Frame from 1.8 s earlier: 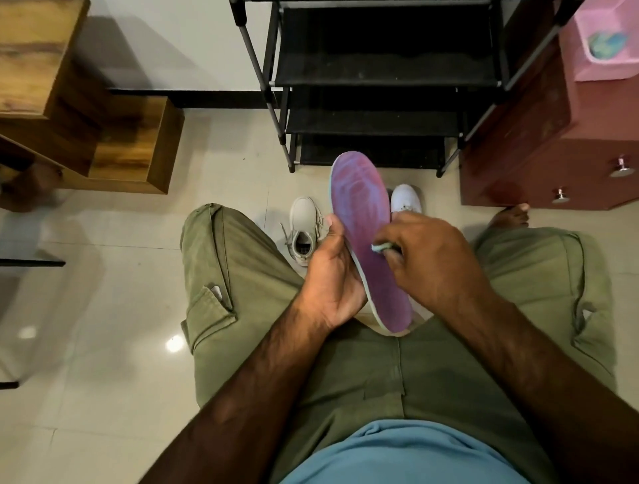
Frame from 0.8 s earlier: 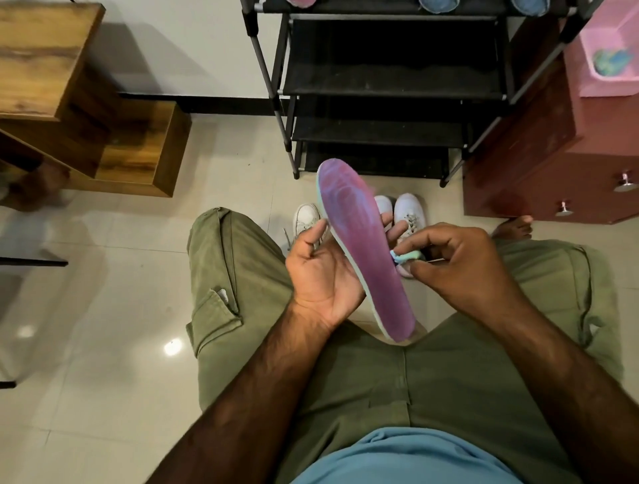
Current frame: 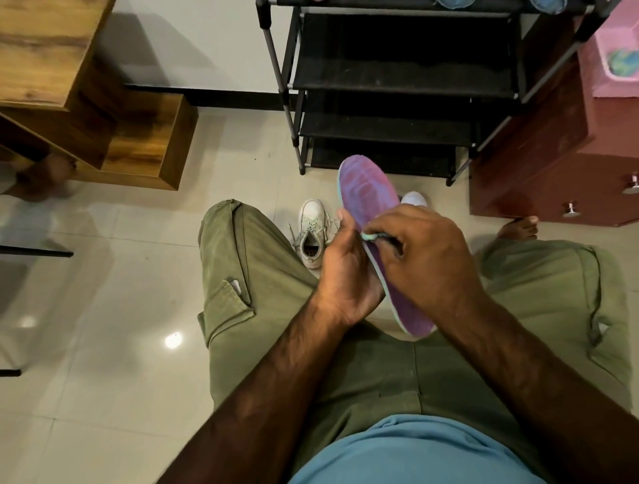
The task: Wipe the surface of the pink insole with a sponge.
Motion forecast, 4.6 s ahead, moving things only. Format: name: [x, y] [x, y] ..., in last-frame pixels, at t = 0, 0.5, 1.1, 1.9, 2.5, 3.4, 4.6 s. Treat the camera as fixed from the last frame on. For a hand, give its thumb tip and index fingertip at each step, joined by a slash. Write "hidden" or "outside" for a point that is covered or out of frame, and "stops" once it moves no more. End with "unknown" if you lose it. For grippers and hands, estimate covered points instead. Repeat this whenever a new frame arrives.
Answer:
pink insole: [379, 228] [379, 247] [376, 240] [360, 240] [366, 260] [373, 281] [380, 282]
blue-green sponge cloth: [372, 237] [377, 237] [383, 258] [393, 306] [386, 251] [375, 260] [392, 237]
left hand: [347, 212]/[399, 216] [345, 215]/[393, 216] [342, 214]/[392, 216] [326, 209]/[373, 207] [353, 213]/[396, 224] [376, 228]/[414, 243] [381, 232]/[418, 252]
right hand: [381, 238]/[368, 229] [392, 242]/[375, 234] [397, 263]/[379, 253] [401, 317]/[384, 299] [392, 265]/[383, 241] [388, 260]/[373, 256] [404, 235]/[388, 231]

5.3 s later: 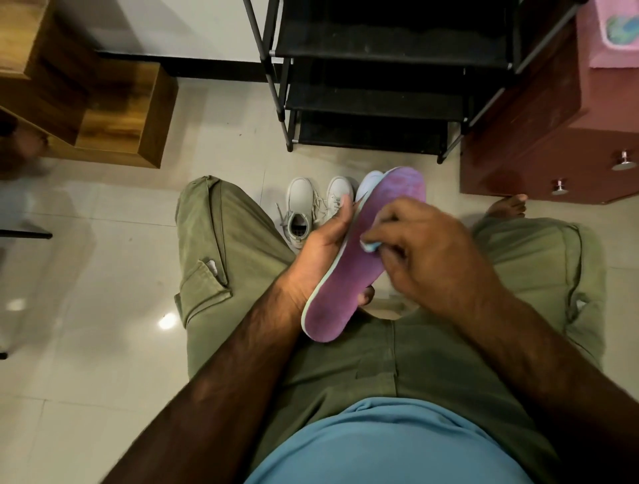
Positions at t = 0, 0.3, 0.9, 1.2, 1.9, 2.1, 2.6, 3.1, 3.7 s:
pink insole: [360, 259] [361, 253] [362, 250] [361, 248] [361, 250] [361, 251] [361, 250] [362, 250] [359, 242]
blue-green sponge cloth: [369, 245] [382, 242] [398, 227] [394, 231] [390, 220] [372, 235] [382, 228] [389, 204] [391, 219]
left hand: [354, 197]/[403, 219] [360, 203]/[398, 226] [359, 212]/[398, 232] [358, 215]/[389, 233] [357, 213]/[389, 228] [356, 211]/[386, 226] [358, 211]/[387, 225] [359, 213]/[386, 224] [351, 209]/[388, 216]
right hand: [382, 248]/[365, 244] [393, 247]/[377, 240] [413, 239]/[394, 225] [406, 245]/[387, 226] [403, 220]/[383, 214] [384, 234]/[364, 225] [385, 228]/[370, 217] [389, 205]/[376, 191] [392, 220]/[381, 209]

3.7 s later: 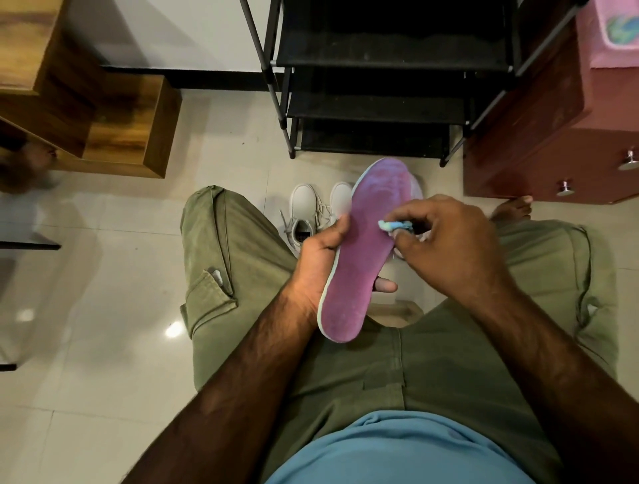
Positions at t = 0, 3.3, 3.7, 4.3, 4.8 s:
pink insole: [363, 250] hidden hidden [335, 260] [422, 235]
blue-green sponge cloth: [394, 226] [373, 266] [394, 246] [370, 258] [426, 204]
right hand: [396, 227]/[384, 216] [391, 283]/[366, 263] [411, 256]/[389, 238] [370, 265]/[356, 251] [419, 212]/[403, 201]

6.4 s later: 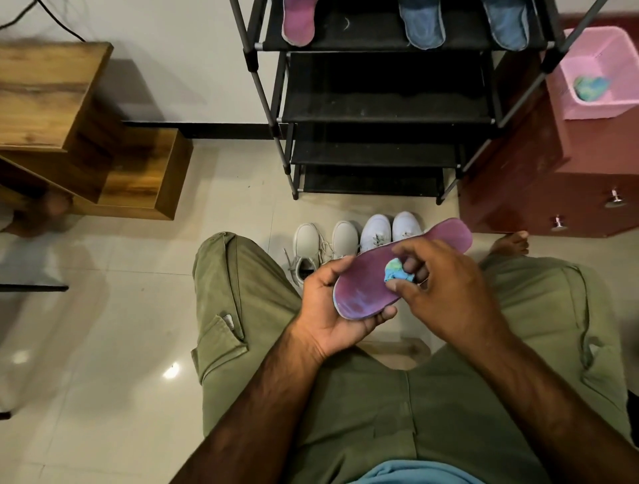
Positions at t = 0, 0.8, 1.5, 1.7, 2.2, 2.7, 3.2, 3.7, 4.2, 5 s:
pink insole: [389, 261] [397, 255] [390, 247] [390, 249] [376, 245] [368, 240] [361, 239] [366, 234] [367, 238] [373, 254]
blue-green sponge cloth: [397, 270] [399, 267] [346, 298] [362, 286] [347, 309] [376, 287] [353, 310] [374, 270] [342, 301] [370, 238]
left hand: [356, 261]/[390, 268] [354, 259]/[386, 261] [343, 264]/[377, 259] [343, 267]/[379, 260] [344, 264]/[366, 257] [337, 267]/[367, 252] [337, 266]/[367, 247] [336, 266]/[360, 248] [339, 263]/[369, 256] [345, 255]/[372, 252]
right hand: [388, 282]/[392, 253] [393, 268]/[393, 253] [355, 303]/[345, 289] [368, 290]/[359, 276] [348, 317]/[339, 303] [371, 288]/[367, 277] [349, 309]/[343, 299] [365, 268]/[366, 258] [337, 312]/[330, 299] [364, 238]/[365, 227]

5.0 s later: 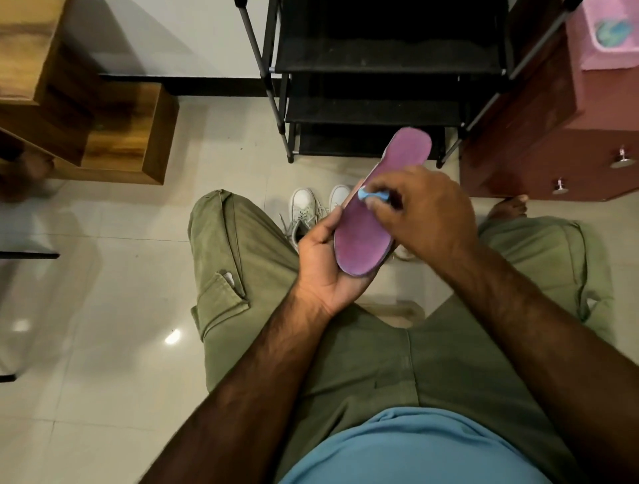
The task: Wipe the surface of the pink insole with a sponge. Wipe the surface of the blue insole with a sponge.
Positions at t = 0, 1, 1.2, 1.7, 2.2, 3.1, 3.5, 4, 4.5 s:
pink insole: [374, 212] [374, 203] [349, 250] [349, 268] [347, 273] [342, 205] [366, 61] outside outside
blue-green sponge cloth: [371, 195] [380, 217] [354, 262] [390, 206] [375, 225] [413, 187] [400, 121] outside outside
left hand: [346, 213]/[374, 210] [339, 219]/[362, 196] [342, 210]/[380, 215] [352, 223]/[375, 219] [362, 229]/[389, 222] [356, 165]/[357, 187] [341, 63]/[358, 62] outside outside
right hand: [366, 195]/[366, 183] [373, 224]/[373, 208] [349, 274]/[346, 254] [388, 215]/[387, 195] [374, 229]/[368, 213] [408, 200]/[404, 191] [383, 136]/[389, 125] outside outside

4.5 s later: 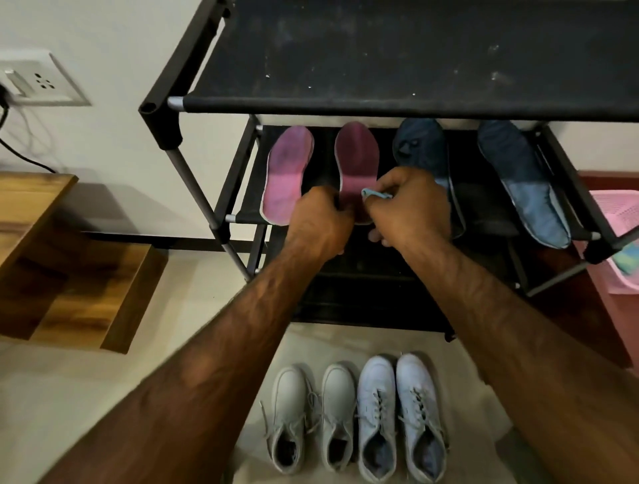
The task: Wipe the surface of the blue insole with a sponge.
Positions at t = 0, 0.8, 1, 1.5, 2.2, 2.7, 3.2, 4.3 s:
blue-green sponge cloth: [374, 194] outside outside outside outside outside outside outside
left hand: [347, 205]/[347, 208] outside outside outside outside outside outside outside
right hand: [369, 191]/[370, 192] outside outside outside outside outside outside outside

